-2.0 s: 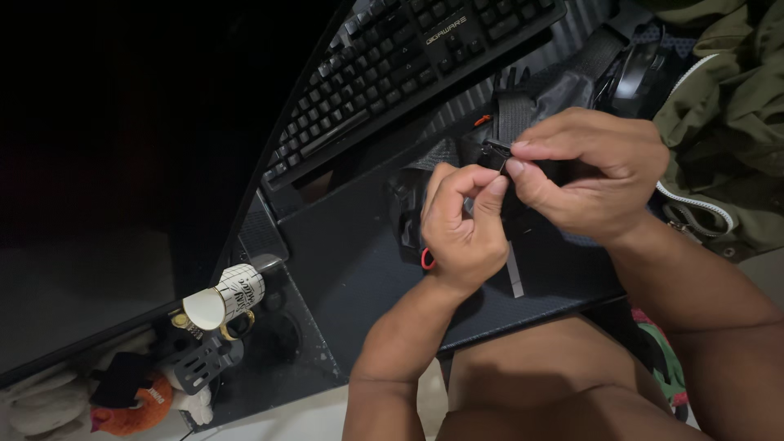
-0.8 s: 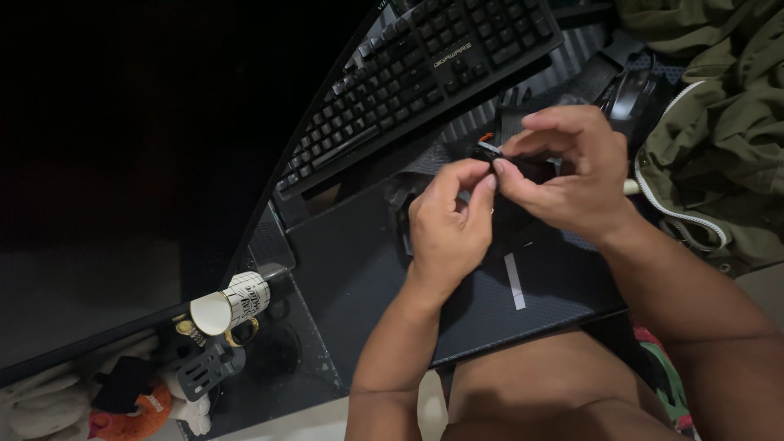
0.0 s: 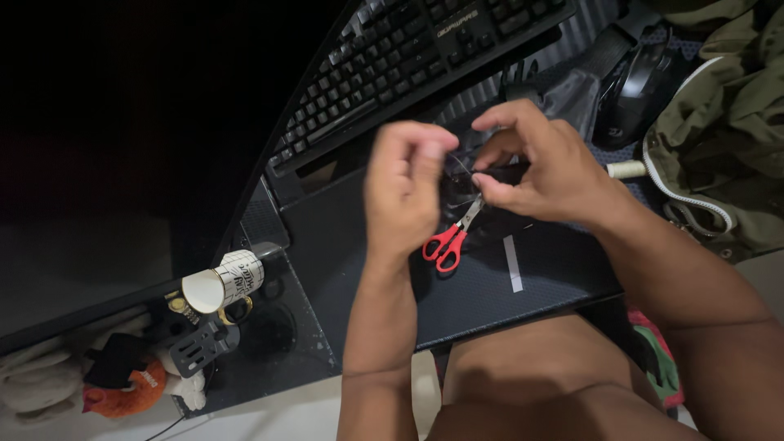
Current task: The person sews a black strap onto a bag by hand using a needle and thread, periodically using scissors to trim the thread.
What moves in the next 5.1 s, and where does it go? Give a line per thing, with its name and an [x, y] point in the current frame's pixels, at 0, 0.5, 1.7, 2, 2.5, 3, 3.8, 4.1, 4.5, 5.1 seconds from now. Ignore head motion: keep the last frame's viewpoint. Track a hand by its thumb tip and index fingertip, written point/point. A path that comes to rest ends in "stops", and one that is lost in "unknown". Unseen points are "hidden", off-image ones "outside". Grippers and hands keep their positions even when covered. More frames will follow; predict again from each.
black bag strap with buckle: [490, 174] [496, 157] [508, 151] [505, 155] [491, 149] [500, 163] [499, 168] [503, 166] stops
sewing needle with pale thread: [451, 153] [357, 223] [454, 183] [476, 164] [480, 191] [500, 200] [499, 203] [502, 201] [508, 195] [505, 183]
left hand: [433, 138]/[440, 141] [329, 214]/[296, 177] [440, 194]/[440, 181] [468, 187]/[468, 172] [474, 200]/[474, 190] [492, 215]/[489, 200] [495, 213]/[494, 203] [499, 208]/[499, 200] [506, 200]/[504, 193] [506, 204]/[481, 177]
right hand: [479, 184]/[483, 123] [482, 165]/[493, 105] [486, 153]/[519, 122] [486, 157]/[523, 132] [501, 167]/[517, 162] [520, 199]/[544, 211] [525, 211]/[539, 213] [531, 208]/[543, 210] [515, 182]/[557, 208] [510, 169]/[578, 183]

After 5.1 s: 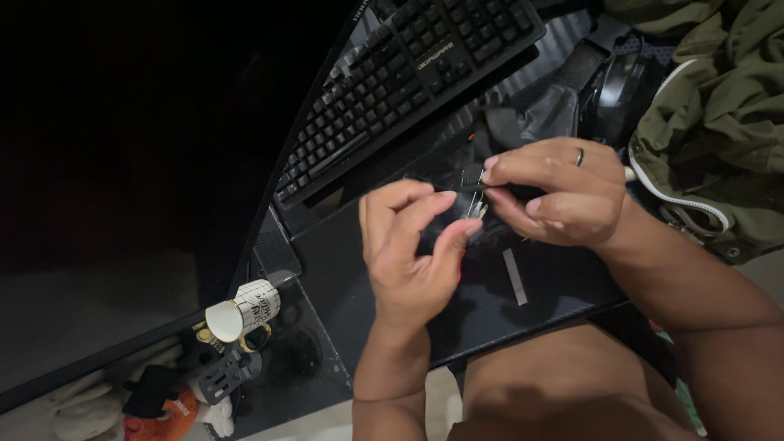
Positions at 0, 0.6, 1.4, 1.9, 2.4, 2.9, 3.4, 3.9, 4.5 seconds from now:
black bag strap with buckle: [475, 184] [469, 199] [459, 207] [465, 196] [465, 202] [464, 204] [463, 206] [465, 210] [459, 223]
sewing needle with pale thread: [474, 201] [456, 179] [420, 162] [390, 116] [379, 94] [368, 86] [379, 78] [345, 88] [321, 102]
left hand: [480, 220]/[449, 198] [472, 219]/[447, 195] [405, 146]/[409, 152] [367, 102]/[382, 105] [355, 82]/[372, 87] [337, 83]/[360, 85] [350, 77]/[373, 72] [314, 90]/[338, 92] [276, 107]/[299, 117]
right hand: [481, 186]/[541, 196] [464, 200]/[524, 207] [459, 211]/[480, 171] [461, 205]/[476, 155] [461, 213]/[466, 164] [461, 213]/[467, 166] [463, 214]/[468, 169] [461, 218]/[465, 173] [464, 227]/[454, 183]

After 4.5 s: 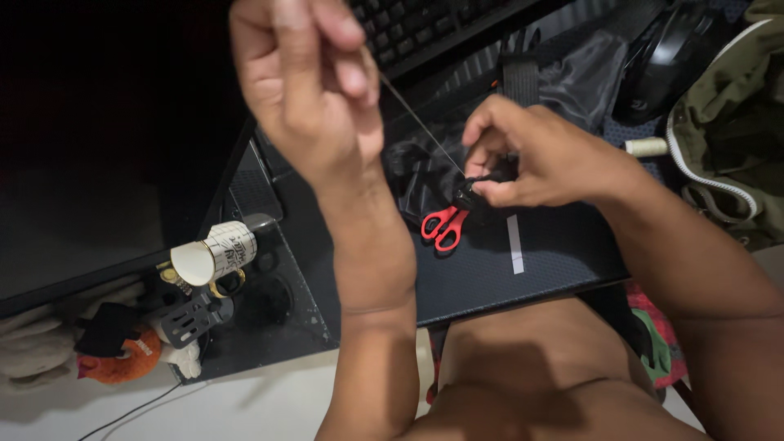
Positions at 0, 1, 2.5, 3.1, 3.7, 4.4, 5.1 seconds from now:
black bag strap with buckle: [475, 186] [473, 202] [479, 170] [477, 165] [483, 169] [507, 171] [510, 161]
sewing needle with pale thread: [341, 10] [262, 43] [217, 70] [208, 88] [187, 83] [474, 145] [488, 150]
left hand: [284, 8]/[311, 28] [238, 37]/[269, 41] [186, 71]/[221, 69] [183, 82]/[209, 79] [155, 82]/[192, 70] [444, 124]/[462, 116] [448, 139]/[481, 127]
right hand: [480, 191]/[476, 140] [484, 204]/[474, 191] [476, 180]/[471, 166] [486, 165]/[476, 158] [484, 183]/[480, 144] [517, 175]/[507, 168] [513, 167]/[543, 112]

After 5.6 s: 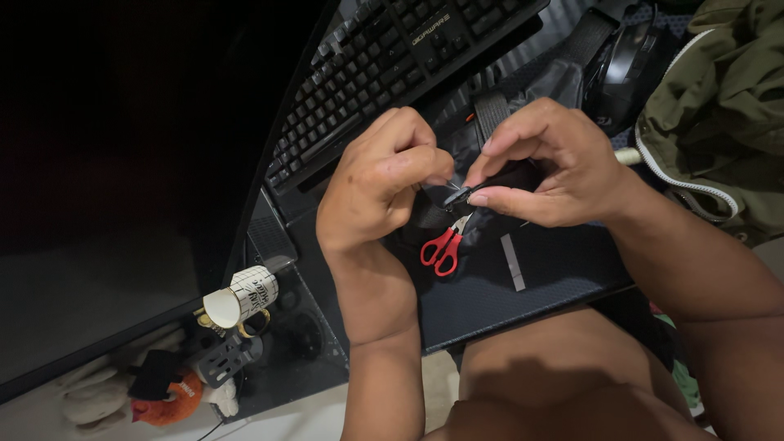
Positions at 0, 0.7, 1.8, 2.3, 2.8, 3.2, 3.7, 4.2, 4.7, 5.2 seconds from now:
black bag strap with buckle: [475, 190] [474, 189] [472, 192] [470, 191] [470, 171] [489, 132] [500, 110] [486, 128] [483, 138] [484, 140]
sewing needle with pale thread: [453, 185] [455, 185] [460, 184] [465, 182] [469, 166] [477, 141] [466, 193] [476, 153] stops
left hand: [421, 181]/[447, 167] [426, 179]/[445, 170] [447, 178]/[447, 180] [437, 179]/[461, 177] [453, 186]/[460, 159] [469, 173]/[474, 152] [466, 214]/[449, 204] [471, 173]/[469, 151] [473, 173]/[472, 159] [471, 172]/[472, 161]
right hand: [481, 195]/[498, 145] [482, 193]/[499, 146] [487, 190]/[504, 145] [483, 192]/[504, 145] [481, 172]/[511, 124] [488, 143]/[536, 94] [497, 119]/[549, 80] [483, 138]/[536, 105] [484, 146]/[540, 98] [483, 146]/[544, 102]

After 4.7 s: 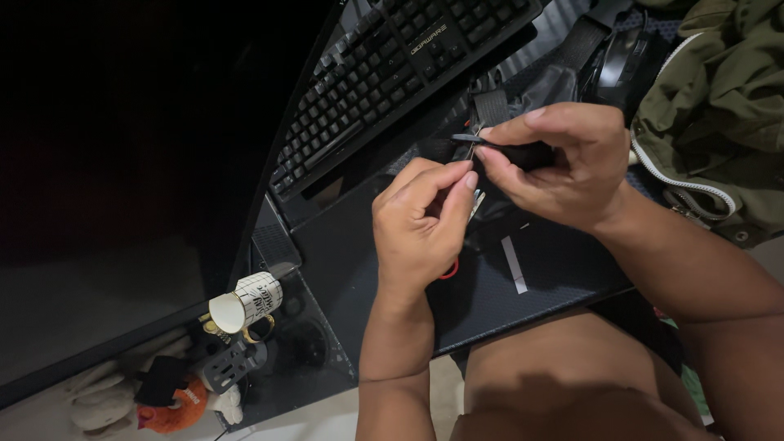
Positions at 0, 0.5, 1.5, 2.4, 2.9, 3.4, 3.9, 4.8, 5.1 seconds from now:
black bag strap with buckle: [480, 143] [481, 146] [477, 149] [471, 157] [471, 158] [471, 162] [472, 162] [465, 181] [462, 184]
sewing needle with pale thread: [470, 154] [470, 155] [472, 156] [469, 171] [470, 178] [470, 185] [471, 187] [465, 180] [458, 157]
left hand: [471, 177]/[470, 165] [469, 177]/[469, 166] [475, 170]/[473, 165] [468, 181]/[466, 173] [466, 187]/[467, 178] [469, 193]/[468, 188] [470, 192]/[468, 190] [478, 185]/[446, 182] [476, 195]/[443, 172]
right hand: [481, 151]/[536, 103] [481, 151]/[539, 108] [475, 153]/[532, 142] [477, 159]/[529, 177] [478, 166]/[531, 190] [490, 170]/[538, 201] [486, 174]/[532, 203] [471, 176]/[535, 184] [471, 178]/[528, 185]

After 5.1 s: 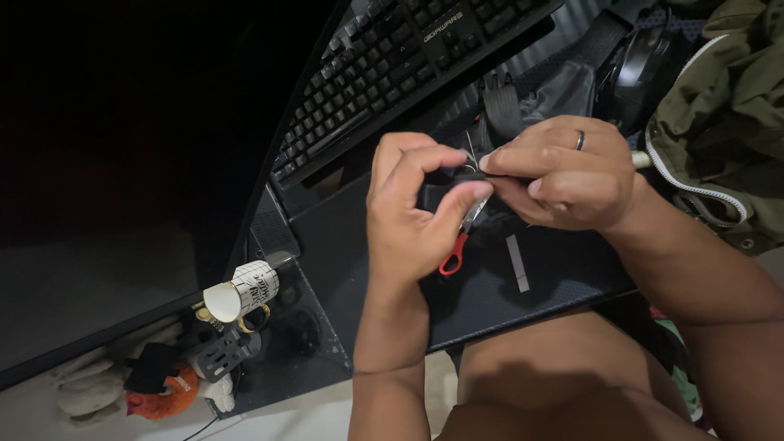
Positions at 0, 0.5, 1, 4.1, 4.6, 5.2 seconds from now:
black bag strap with buckle: [473, 175] [476, 183] [478, 189] [473, 157] [470, 176] [501, 205]
sewing needle with pale thread: [470, 147] [458, 159] [420, 86] hidden [390, 136] [247, 175]
left hand: [486, 187]/[455, 161] [458, 165]/[452, 166] [403, 74]/[413, 83] unknown
right hand: [482, 170]/[542, 177] [471, 187]/[516, 180] [476, 194]/[505, 162] [473, 161]/[466, 143] [497, 162]/[497, 171] [520, 193]/[527, 195]

